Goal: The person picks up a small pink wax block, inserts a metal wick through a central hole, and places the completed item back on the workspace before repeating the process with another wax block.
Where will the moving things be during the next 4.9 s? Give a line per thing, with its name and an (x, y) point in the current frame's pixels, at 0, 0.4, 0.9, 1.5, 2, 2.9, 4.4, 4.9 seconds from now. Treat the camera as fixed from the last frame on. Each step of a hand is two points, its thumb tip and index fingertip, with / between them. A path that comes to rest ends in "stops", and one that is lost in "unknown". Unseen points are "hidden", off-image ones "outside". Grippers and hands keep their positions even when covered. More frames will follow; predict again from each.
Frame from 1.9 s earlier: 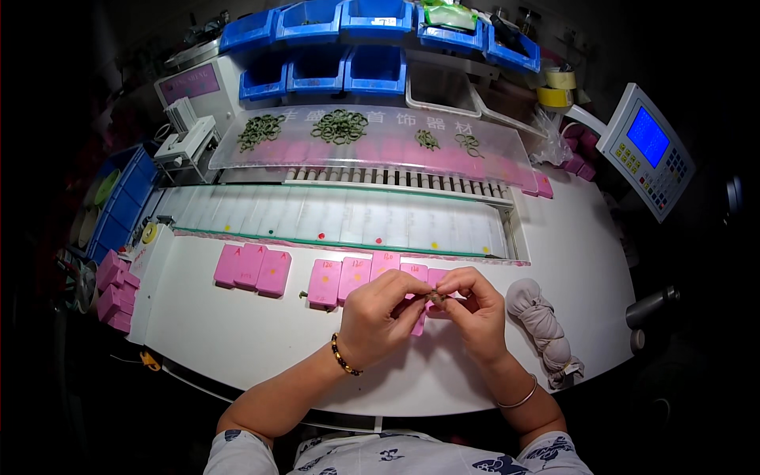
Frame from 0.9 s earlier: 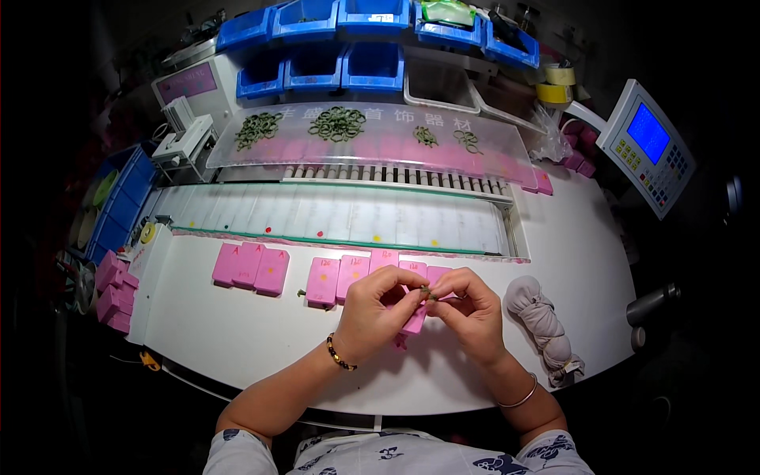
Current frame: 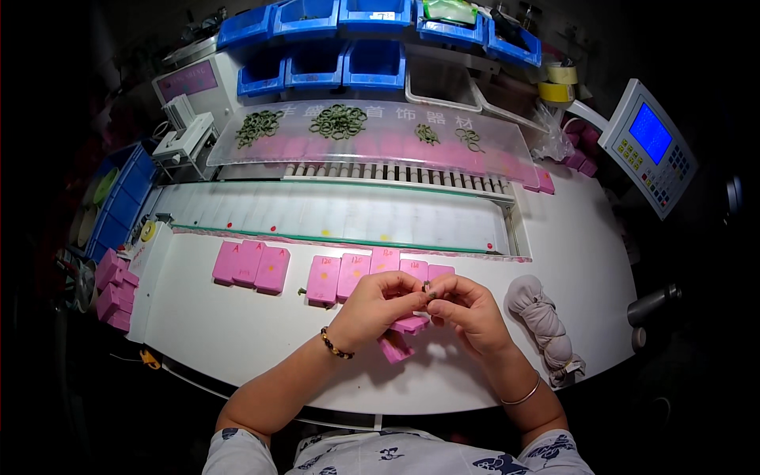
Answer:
right hand: (432, 306)/(431, 296) (433, 301)/(427, 293) (430, 307)/(428, 297) (441, 293)/(433, 291) (447, 286)/(436, 286) (440, 302)/(442, 283) (450, 280)/(442, 284) (449, 282)/(441, 285)

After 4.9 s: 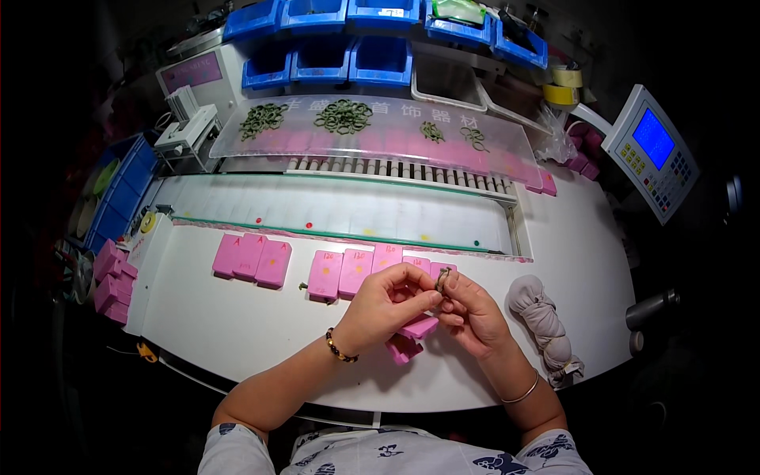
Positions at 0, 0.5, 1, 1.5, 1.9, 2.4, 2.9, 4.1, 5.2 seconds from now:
pink rubber mold: (408, 337) (408, 335) (405, 333) (406, 335) (419, 323) (420, 322) hidden (421, 324) (419, 325)
right hand: (452, 280)/(444, 283) (450, 280)/(441, 283) (449, 285)/(443, 285) (448, 285)/(442, 288) (448, 285)/(447, 280) (447, 292)/(450, 281) (445, 295)/(450, 283) (450, 294)/(452, 282) (446, 289)/(448, 279)

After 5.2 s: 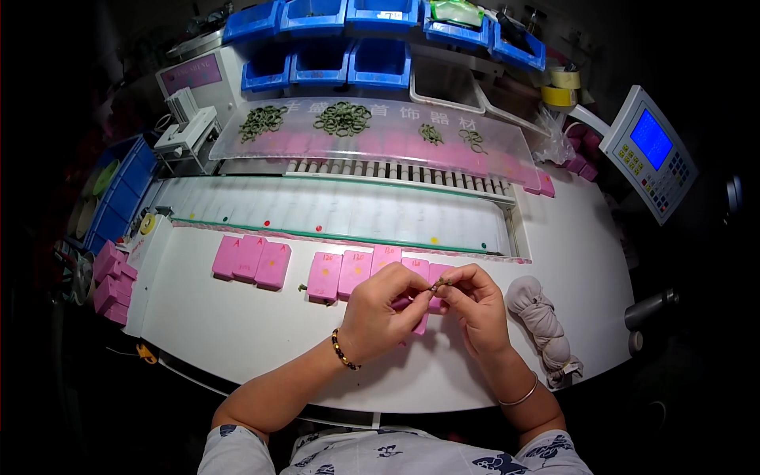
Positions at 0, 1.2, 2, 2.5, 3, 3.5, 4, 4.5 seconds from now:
pink rubber mold: (418, 325) (419, 325) (420, 325) (420, 326) (419, 326) (420, 325) (399, 318) (406, 329)
green wax ring: (437, 286) (439, 290) (440, 291) (441, 289) (440, 290) (440, 289) (419, 270) (420, 272)
left hand: (425, 295)/(423, 289) (426, 296)/(425, 288) (424, 295)/(426, 286) (427, 293)/(426, 283) (427, 295)/(426, 287) (426, 295)/(425, 286) (409, 270)/(410, 276) (422, 282)/(424, 281)
right hand: (444, 290)/(447, 280) (447, 295)/(448, 283) (447, 298)/(449, 285) (448, 295)/(448, 282) (446, 295)/(446, 283) (443, 294)/(446, 279) (433, 294)/(428, 289) (430, 299)/(432, 302)

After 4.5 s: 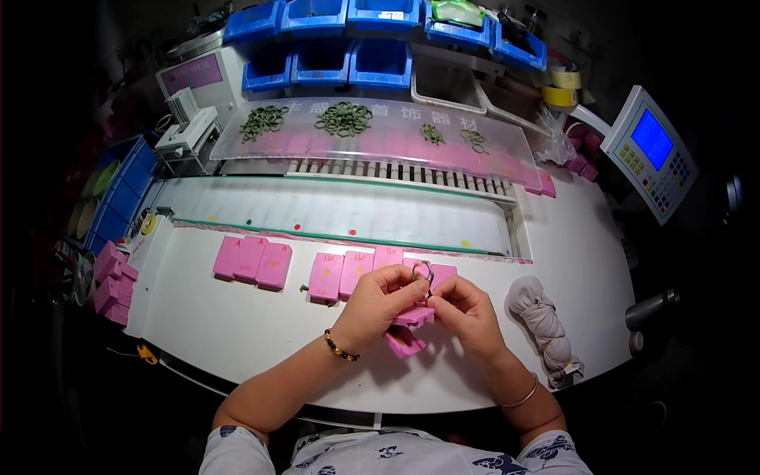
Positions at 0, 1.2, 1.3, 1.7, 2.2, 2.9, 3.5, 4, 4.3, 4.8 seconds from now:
pink rubber mold: (407, 330) (338, 335) (296, 341) (182, 337) (370, 356) (378, 322) (395, 325) (397, 350) (381, 322) (371, 318)
green wax ring: (422, 273) (357, 277) (313, 284) (176, 291) (170, 287) stops
tied cloth powder bag: (544, 330) (544, 330) (544, 330) (544, 330) (544, 330) (544, 330) (512, 338) (456, 345) (425, 373) (511, 319)
left hand: (423, 283)/(425, 281) (360, 291)/(360, 294) (316, 298)/(315, 301) (181, 305)/(175, 301) (369, 306)/(382, 313) (360, 267)/(412, 291) (375, 271)/(417, 280) (385, 288)/(419, 300) (363, 286)/(400, 289) (350, 288)/(383, 300)
right hand: (431, 300)/(433, 303) (428, 314)/(420, 308) (431, 318)/(423, 310) (428, 342)/(422, 331) (381, 380)/(361, 366) (432, 371)/(416, 352) (510, 351)/(512, 298) (460, 356)/(436, 330) (431, 382)/(390, 367) (517, 314)/(505, 282)

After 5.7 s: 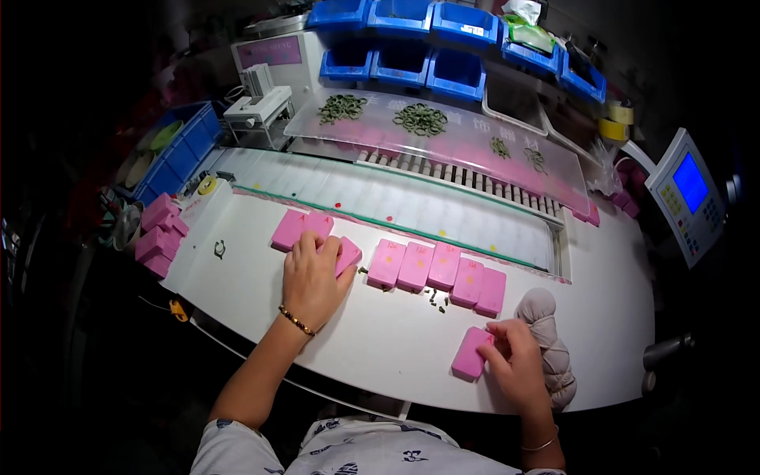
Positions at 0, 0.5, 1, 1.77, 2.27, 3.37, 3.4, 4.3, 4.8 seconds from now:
pink rubber mold: (343, 255) (451, 348) (457, 334) (429, 356) (426, 343) (471, 300) stops
green wax ring: hidden hidden (437, 332) (427, 342) (439, 344) (487, 276) stops
left hand: (350, 266)/(333, 247) (441, 376)/(458, 304) (446, 362)/(443, 296) (427, 308)/(429, 321) (418, 290)/(426, 303) (475, 279)/(479, 273) stops
right hand: (483, 349)/(494, 330) (434, 379)/(448, 328) (470, 359)/(481, 311) (446, 350)/(455, 325) (462, 341)/(467, 331) (497, 282)/(501, 271) stops

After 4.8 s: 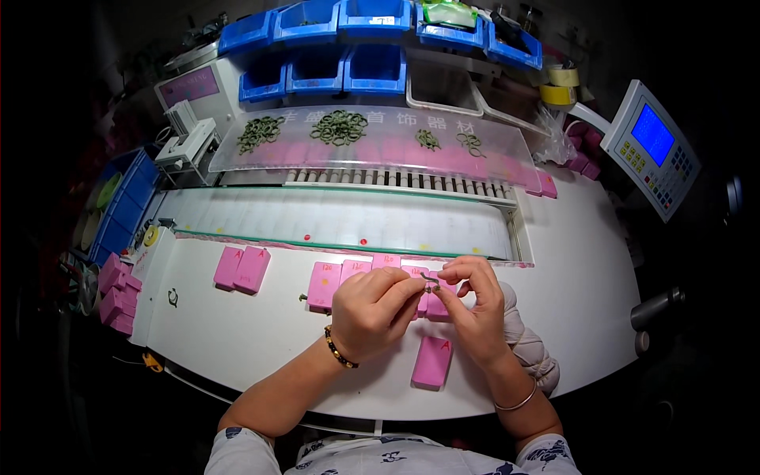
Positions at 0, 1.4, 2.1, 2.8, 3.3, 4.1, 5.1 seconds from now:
pink rubber mold: (411, 312) (404, 325) (399, 326) (404, 328) (409, 329) (413, 324) (404, 333)
left hand: (414, 290)/(420, 281) (420, 288)/(417, 286) (417, 286)/(418, 290) (422, 289)/(420, 289) (428, 296)/(421, 293) (429, 297)/(428, 284) (420, 292)/(421, 291)
right hand: (439, 290)/(444, 276) (432, 293)/(430, 292) (435, 289)/(432, 295) unknown

